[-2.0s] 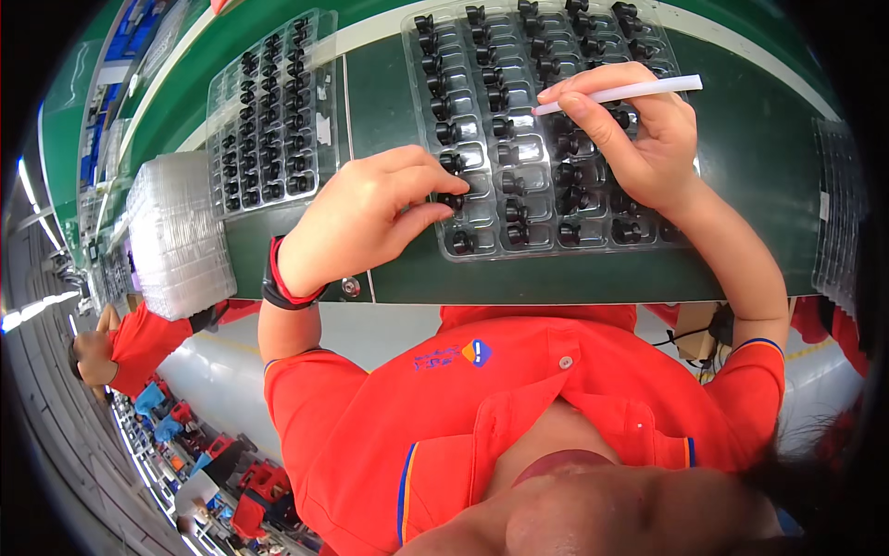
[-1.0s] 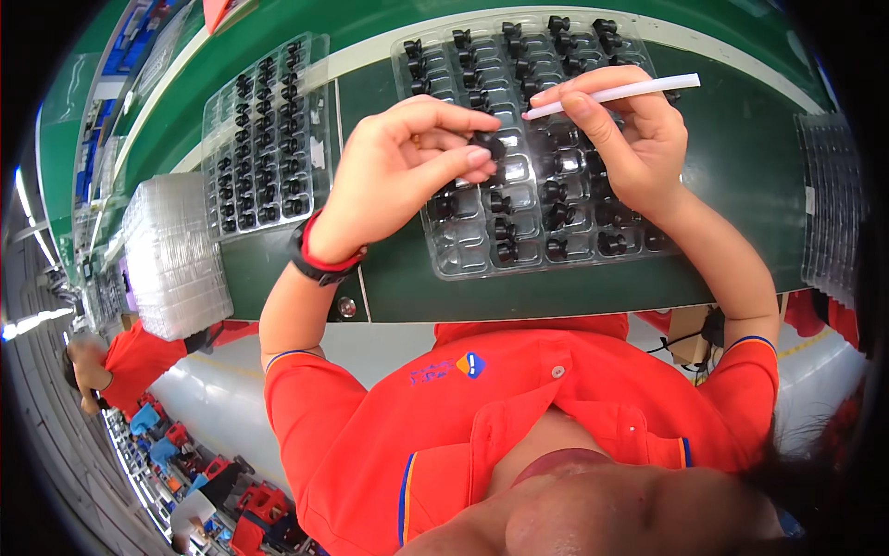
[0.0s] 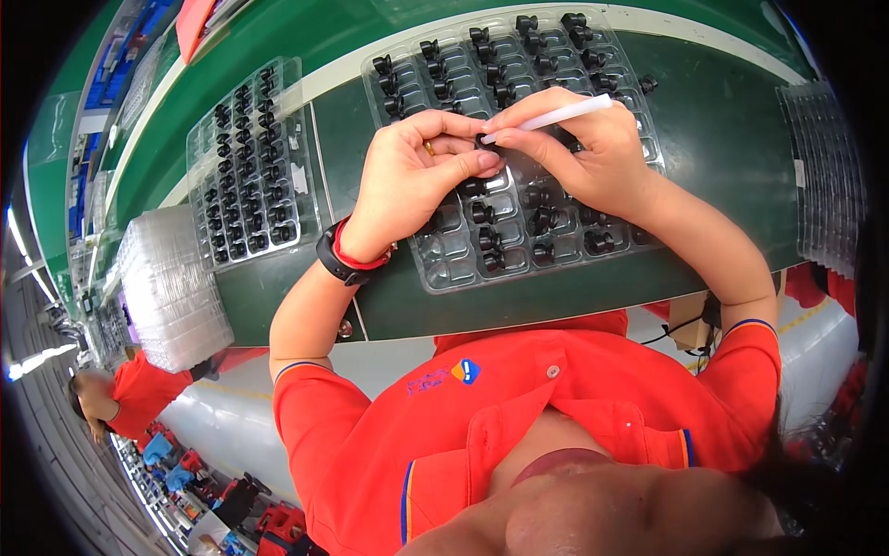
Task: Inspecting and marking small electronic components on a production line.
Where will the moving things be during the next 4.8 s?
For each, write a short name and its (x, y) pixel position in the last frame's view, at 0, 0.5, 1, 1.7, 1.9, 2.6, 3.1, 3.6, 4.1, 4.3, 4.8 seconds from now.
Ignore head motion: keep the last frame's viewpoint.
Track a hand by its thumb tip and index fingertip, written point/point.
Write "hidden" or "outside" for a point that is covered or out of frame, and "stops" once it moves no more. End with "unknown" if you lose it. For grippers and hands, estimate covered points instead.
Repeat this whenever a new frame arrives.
white marking pen: (547, 118) (566, 92) (571, 85) (643, 61) (655, 58) (600, 114) (664, 45) (669, 69) (615, 121) stops
clear tray of black components: (514, 150) (514, 150) (514, 150) (514, 150) (514, 150) (514, 150) (514, 150) (514, 150) (526, 131) (534, 142) (555, 145)
small black component: (488, 145) (473, 136) (429, 251) (434, 249) (434, 249) (434, 249) hidden hidden hidden hidden hidden
small black component: (649, 83) (649, 83) (649, 83) (649, 83) (649, 83) (559, 120) (432, 248) (445, 266) (445, 266) hidden hidden
left hand: (485, 154)/(488, 126) (470, 149)/(471, 118) (423, 269)/(433, 244) (383, 176)/(377, 148) (398, 165)/(393, 136) (561, 135)/(561, 99) (422, 260)/(420, 239) (414, 232)/(402, 194) (400, 178)/(395, 149) (398, 171)/(396, 141) (377, 160)/(382, 113)
right hand: (513, 137)/(505, 127) (532, 108)/(522, 98) (536, 109)/(525, 97) outside (654, 96)/(644, 70) (591, 141)/(589, 104) (676, 56)/(671, 40) (684, 73)/(690, 52) (658, 174)/(655, 142) (666, 176)/(654, 146) (711, 242)/(707, 183)

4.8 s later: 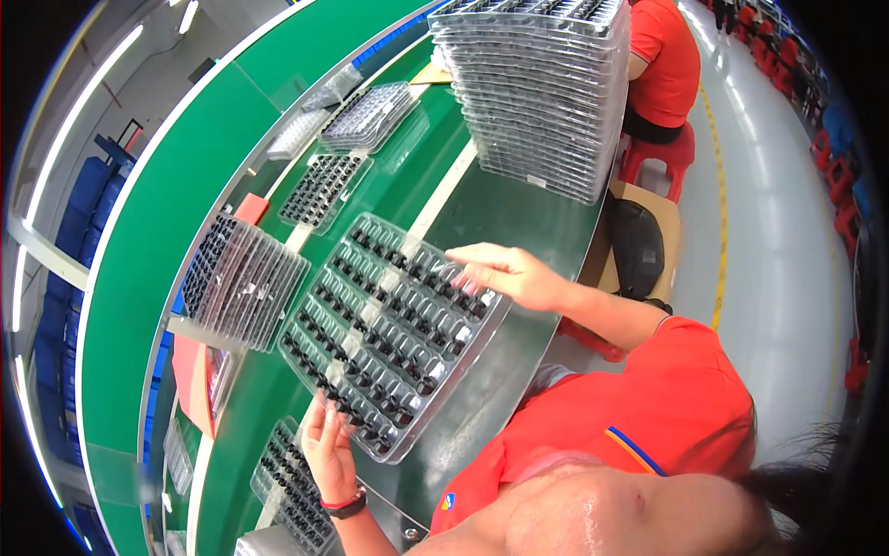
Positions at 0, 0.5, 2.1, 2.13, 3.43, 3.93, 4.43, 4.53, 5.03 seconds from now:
clear tray of black components: (393, 334) (384, 312) (365, 190) (362, 179) (482, 2) (524, 7) (518, 23) (518, 28) (524, 36)
left hand: (330, 411)/(321, 392) (319, 372)/(314, 348) (232, 312)/(269, 298) (232, 304)/(270, 289) (383, 7)/(401, 16) outside/(421, 2) (420, 13)/(423, 18) (425, 18)/(429, 23) (424, 19)/(429, 27)
right hand: (470, 268)/(451, 256) (477, 258)/(458, 247) (433, 121)/(420, 130) (432, 113)/(419, 122) outside (625, 1)/(601, 3) (615, 23)/(595, 23) (627, 35)/(601, 27) (602, 47)/(608, 41)

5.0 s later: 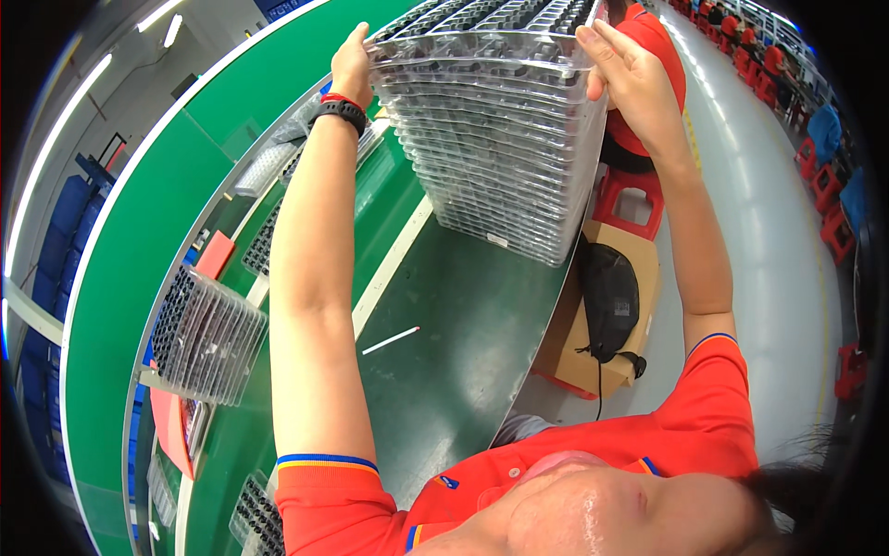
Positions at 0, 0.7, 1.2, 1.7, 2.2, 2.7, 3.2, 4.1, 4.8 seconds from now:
clear tray of black components: (482, 28) (484, 31) (490, 28) (503, 19) (501, 30) (481, 21) outside outside (497, 16)
left hand: (364, 21)/(373, 30) (347, 35)/(368, 51) (365, 38)/(379, 41) (371, 22)/(390, 34) (378, 39)/(394, 45) (358, 31)/(371, 37) (291, 5)/(309, 6) outside/(358, 11) (372, 25)/(366, 16)
right hand: (583, 34)/(589, 27) outside (614, 1)/(588, 7) outside outside/(606, 8) outside outside outside outside

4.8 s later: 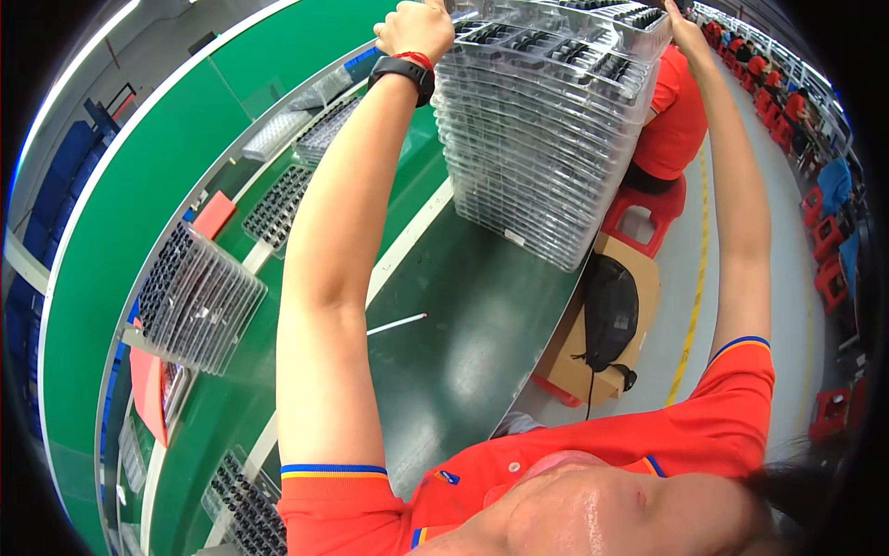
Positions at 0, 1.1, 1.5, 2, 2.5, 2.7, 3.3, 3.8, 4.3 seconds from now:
clear tray of black components: (556, 17) outside (336, 21) (337, 26) (336, 36) (331, 43) (347, 33) outside outside
left hand: outside (195, 55)/(202, 48) (185, 70)/(192, 65) (178, 72)/(189, 65) (180, 73)/(190, 66) (176, 78)/(186, 71) (189, 70)/(197, 65) outside outside
right hand: (670, 1)/(661, 12) (514, 12)/(486, 3) (513, 12)/(469, 6) (523, 5)/outside (508, 10)/(487, 6) (506, 14)/(498, 14) outside outside (651, 1)/(638, 12)

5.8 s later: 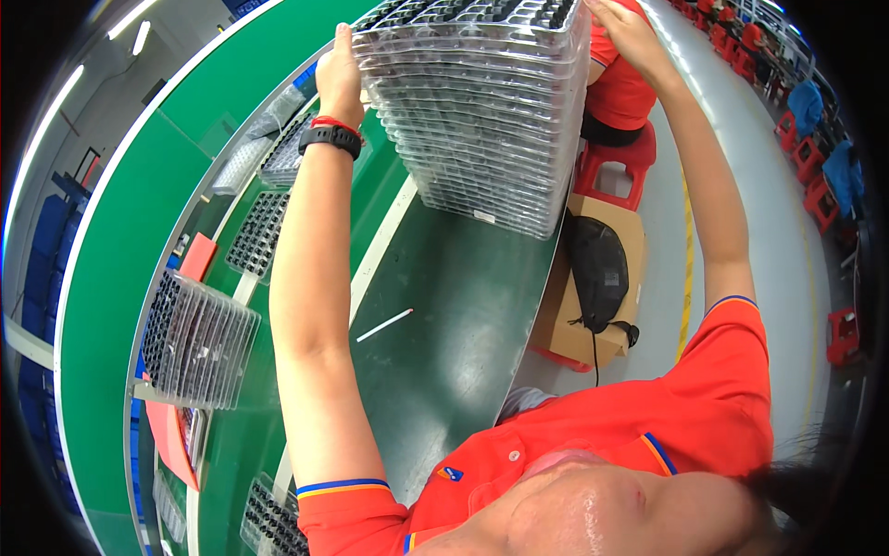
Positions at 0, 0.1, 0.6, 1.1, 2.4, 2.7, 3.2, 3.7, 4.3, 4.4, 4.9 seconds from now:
clear tray of black components: (469, 17) (462, 18) (429, 52) hidden hidden hidden hidden hidden hidden hidden hidden
left hand: (344, 22)/(362, 40) (322, 33)/(341, 47) (339, 211)/(333, 189) (421, 483)/(416, 463) (421, 501)/(419, 490) stops
right hand: (586, 0)/(574, 1) outside (638, 123)/(639, 114) (551, 259)/(556, 238) (548, 232)/(558, 202) (554, 219)/(562, 193) (557, 207)/(563, 184) (566, 178)/(571, 156) (563, 157)/(574, 123) (561, 151)/(574, 116) (571, 141)/(576, 119)

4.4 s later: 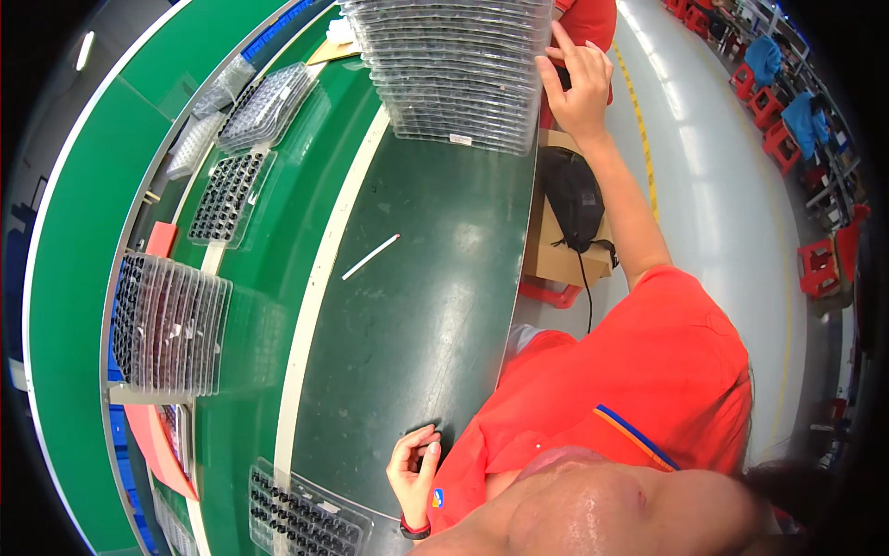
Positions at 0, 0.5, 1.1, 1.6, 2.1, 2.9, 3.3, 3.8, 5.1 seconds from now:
tall stack of filled clear trays: (453, 74) (453, 74) (453, 74) (438, 43) (447, 30) (443, 76) (322, 339) stops
right hand: (540, 59)/(551, 28) (551, 47)/(554, 28) (539, 31)/outside (492, 154)/(528, 116) (486, 141)/(524, 104) (506, 129)/(533, 91) (485, 166)/(506, 138) outside (354, 452)/(342, 452)

